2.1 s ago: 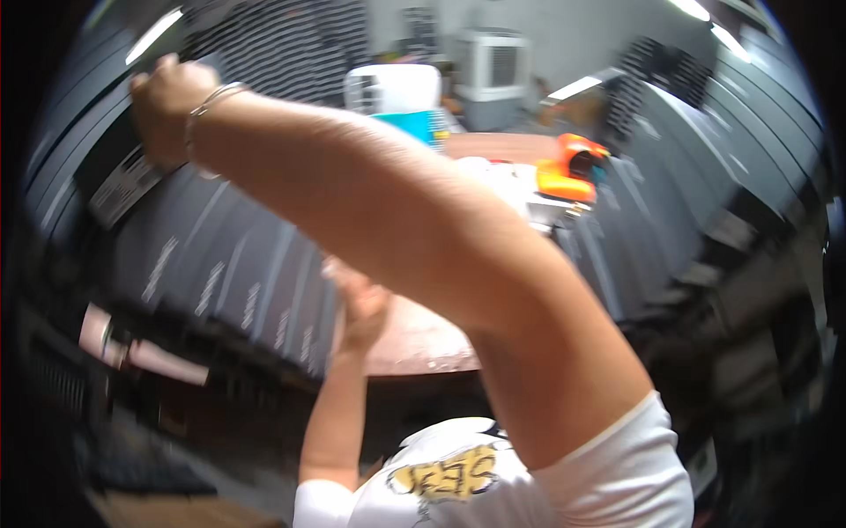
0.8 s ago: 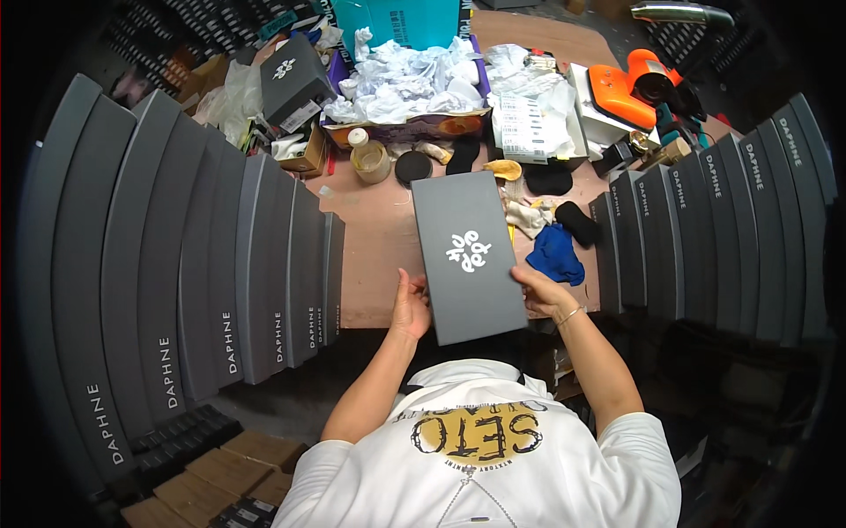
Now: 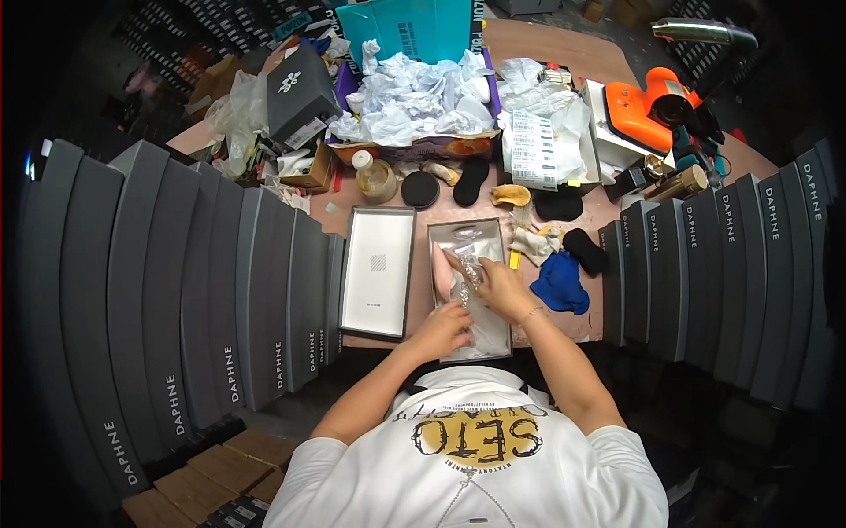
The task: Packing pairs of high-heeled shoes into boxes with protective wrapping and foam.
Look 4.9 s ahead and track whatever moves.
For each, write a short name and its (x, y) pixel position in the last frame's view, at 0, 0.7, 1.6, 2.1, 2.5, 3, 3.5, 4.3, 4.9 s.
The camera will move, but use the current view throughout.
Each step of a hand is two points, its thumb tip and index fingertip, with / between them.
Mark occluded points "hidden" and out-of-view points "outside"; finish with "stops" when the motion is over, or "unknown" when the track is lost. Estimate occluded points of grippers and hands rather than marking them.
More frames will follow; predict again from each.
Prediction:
pink high heel with rhinestone strap: (464, 280) (412, 331) (427, 315) (433, 315) (384, 275) (362, 243) stops
pink high heel with rhinestone strap: (446, 284) (446, 284) hidden hidden (447, 289) (401, 298) (414, 322) (410, 321) (407, 316)
crumpled white paper wad: hidden (466, 234) (423, 305) (430, 299) (383, 263) hidden hidden hidden hidden
left hand: (465, 330)/(467, 314) (392, 324)/(413, 322) (429, 355)/(415, 306) (432, 354)/(420, 303) (389, 299)/(370, 268) (409, 297)/(429, 293) (418, 340)/(435, 334) (416, 354)/(429, 330) (432, 362)/(419, 320)
right hand: (482, 283)/(483, 262) (467, 245)/(460, 238) (438, 306)/(444, 293) (434, 306)/(447, 259) (460, 307)/(473, 276) (428, 333)/(432, 317) (413, 311)/(413, 271) (435, 334)/(434, 328) (446, 337)/(437, 324)

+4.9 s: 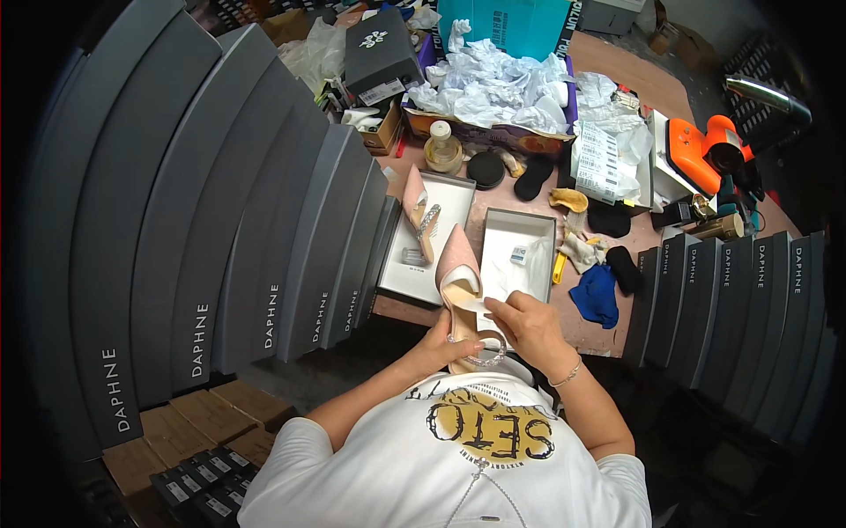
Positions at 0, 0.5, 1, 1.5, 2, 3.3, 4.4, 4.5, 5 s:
pink high heel with rhinestone strap: (460, 293) (457, 300) (441, 299) (449, 294) (428, 299) (511, 279) (516, 295) stops
left hand: (477, 344)/(467, 301) (467, 346)/(462, 308) (448, 345)/(445, 314) (458, 340)/(456, 310) (441, 341)/(437, 312) (540, 294)/(526, 285) (530, 316)/(520, 303) (530, 316)/(521, 306) (526, 320)/(523, 313)
right hand: (499, 321)/(493, 306) (462, 301)/(469, 296) (509, 306)/(514, 304) (562, 292)/(564, 266) (516, 287)/(524, 273) (463, 104)/(455, 100) (513, 136)/(498, 130) (495, 130)/(480, 120) (525, 150)/(519, 150)

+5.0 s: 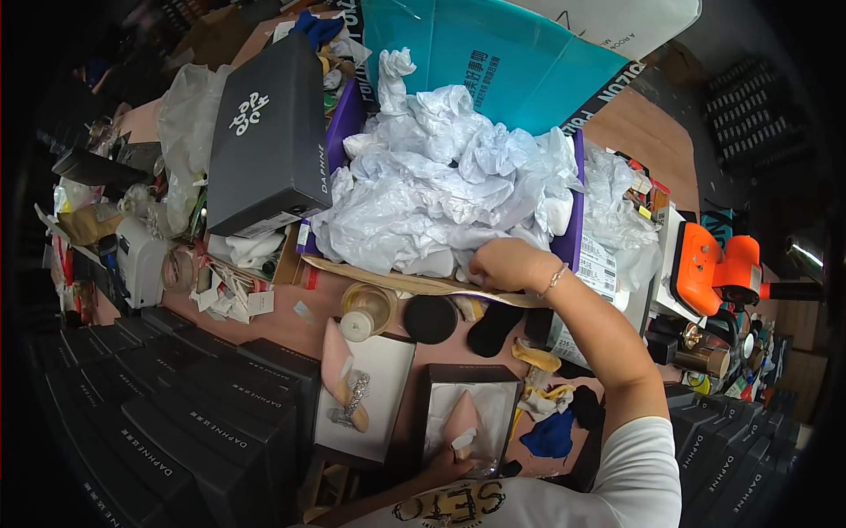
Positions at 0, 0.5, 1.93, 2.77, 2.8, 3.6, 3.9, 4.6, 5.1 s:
pink high heel with rhinestone strap: (463, 433) (462, 431) (471, 505) (468, 499) (469, 496) (467, 487) (456, 473) (466, 486) (460, 480)
crumpled white paper wad: (469, 268) (503, 286) (515, 496) hidden hidden hidden (485, 502) (457, 520) (465, 486)
left hand: (472, 464)/(471, 446) (472, 454)/(471, 432) (461, 506)/(467, 478) (463, 485)/(467, 455) (463, 485)/(467, 455) (467, 479)/(465, 450) (452, 477)/(451, 451) (443, 492)/(467, 483) (456, 498)/(461, 470)
right hand: (489, 285)/(480, 276) (518, 285)/(503, 266) (526, 496)/(509, 485) (488, 499)/(499, 499) (481, 497)/(494, 497) (487, 482)/(488, 478) (474, 495)/(494, 487) outside/(462, 521) (467, 490)/(481, 493)

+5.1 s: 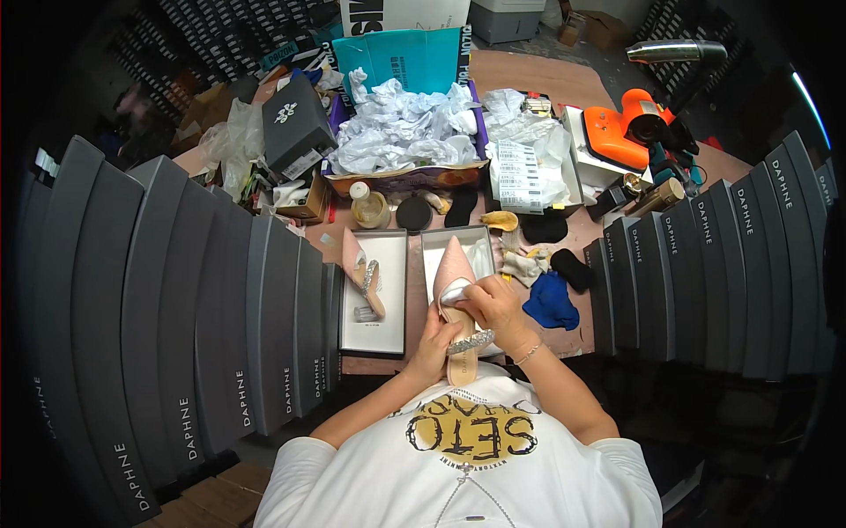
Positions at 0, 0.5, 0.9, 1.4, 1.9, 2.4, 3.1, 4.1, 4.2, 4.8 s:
pink high heel with rhinestone strap: (361, 272) (361, 272) (362, 274) (374, 295) (422, 306) (431, 319) (425, 312) (385, 300) stops
pink high heel with rhinestone strap: (457, 305) (459, 293) (453, 297) (457, 290) (475, 298) (478, 314) (472, 311) (533, 292) stops
translucent white shoe bag: hidden (479, 278) (479, 278) (479, 278) hidden hidden hidden (470, 300) (469, 300) (462, 295)
crumpled white paper wad: (456, 293) (455, 276) (450, 288) (456, 286) hidden hidden hidden (534, 290) stops
small white packet: hidden hidden hidden hidden hidden hidden hidden (447, 339) (447, 339) (409, 304)
left hand: (459, 322)/(457, 300) (404, 293)/(378, 281) (363, 291)/(348, 282) (392, 317)/(368, 294) (425, 346)/(426, 319) (435, 356)/(435, 333) (429, 337)/(430, 316) (457, 289)/(450, 272) (459, 300)/(454, 287) (445, 322)/(448, 304)
right hand: (462, 304)/(472, 296) (456, 277)/(463, 253) (457, 328)/(466, 288) (466, 327)/(464, 286) (507, 333)/(476, 299) (507, 344)/(477, 322) (498, 332)/(469, 312) (529, 328)/(551, 291) (520, 334)/(537, 298) (478, 308)/(474, 306)

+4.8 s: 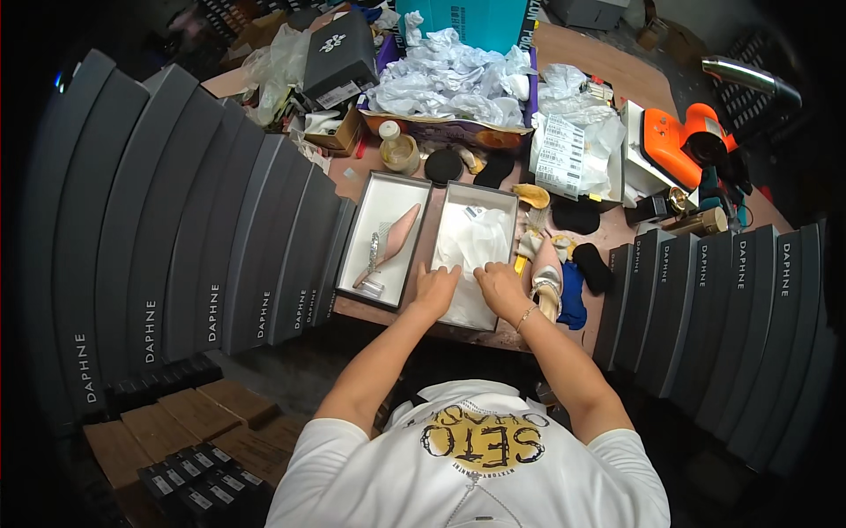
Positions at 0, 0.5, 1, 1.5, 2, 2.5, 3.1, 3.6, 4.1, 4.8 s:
pink high heel with rhinestone strap: (546, 279) (546, 279) (546, 279) (546, 279) (547, 276) (455, 352) (471, 325) (545, 319) (550, 299) (550, 299)
translucent white shoe bag: (472, 259) (474, 264) (445, 250) (425, 329) (403, 316) (419, 300) (447, 295) (542, 315) (550, 299) (550, 299)
translucent white shoe bag: hidden hidden hidden (472, 270) (472, 270) (472, 270) (472, 270) (472, 270) (479, 283) (391, 337)
small white packet: (416, 253) (391, 213) (384, 203) stops
left hand: (449, 282)/(458, 265) (388, 216)/(388, 198) (411, 225)/(419, 218) (391, 294)/(391, 271) (386, 286)/(389, 274) (460, 318)/(462, 304) (462, 353)/(464, 340) (514, 406)/(535, 392) (457, 275)/(457, 276) (334, 272)/(353, 267)
right hand: (486, 277)/(484, 274) (460, 278)/(464, 268) (463, 327)/(468, 315) (449, 305)/(446, 290) (532, 313)/(555, 275) (464, 396)/(468, 345) (493, 339)/(471, 323) (554, 314)/(547, 297) (510, 346)/(519, 321) (424, 333)/(423, 323)

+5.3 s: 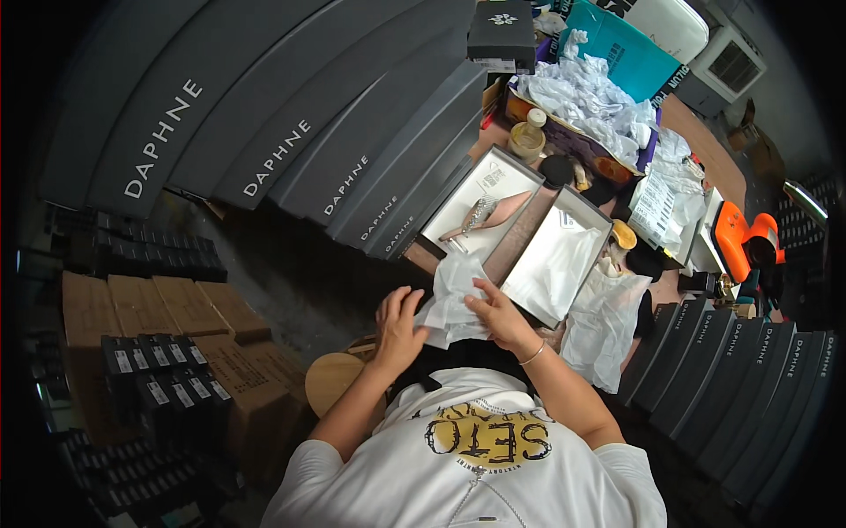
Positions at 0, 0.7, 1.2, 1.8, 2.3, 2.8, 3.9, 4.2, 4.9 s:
pink high heel with rhinestone strap: (488, 215) (466, 215) (478, 209) (481, 289) (513, 291) (550, 273) (647, 355) (631, 294) (619, 310)
translucent white shoe bag: (453, 300) (388, 329) (399, 317) (503, 260) (517, 266) (570, 285) (640, 368) (638, 292) (617, 303)
white foam sheet: (558, 261) (558, 261) (558, 261) (558, 261) (558, 261) (558, 261) (572, 267) (599, 262) (566, 254)
left hand: (420, 322)/(421, 294) (381, 328)/(383, 320) (420, 296)/(417, 297) (493, 291)/(496, 286) (524, 307)/(527, 293) (536, 392)/(556, 378) (571, 247)/(575, 237) (601, 253)/(602, 244) (530, 232)/(538, 213)
right hand: (465, 298)/(464, 286) (478, 249)/(466, 237) (465, 242)/(473, 200) (478, 324)/(490, 291) (542, 304)/(518, 293) (533, 273)/(532, 255) (624, 379)/(614, 353) (611, 304)/(598, 284) (603, 327)/(590, 307)

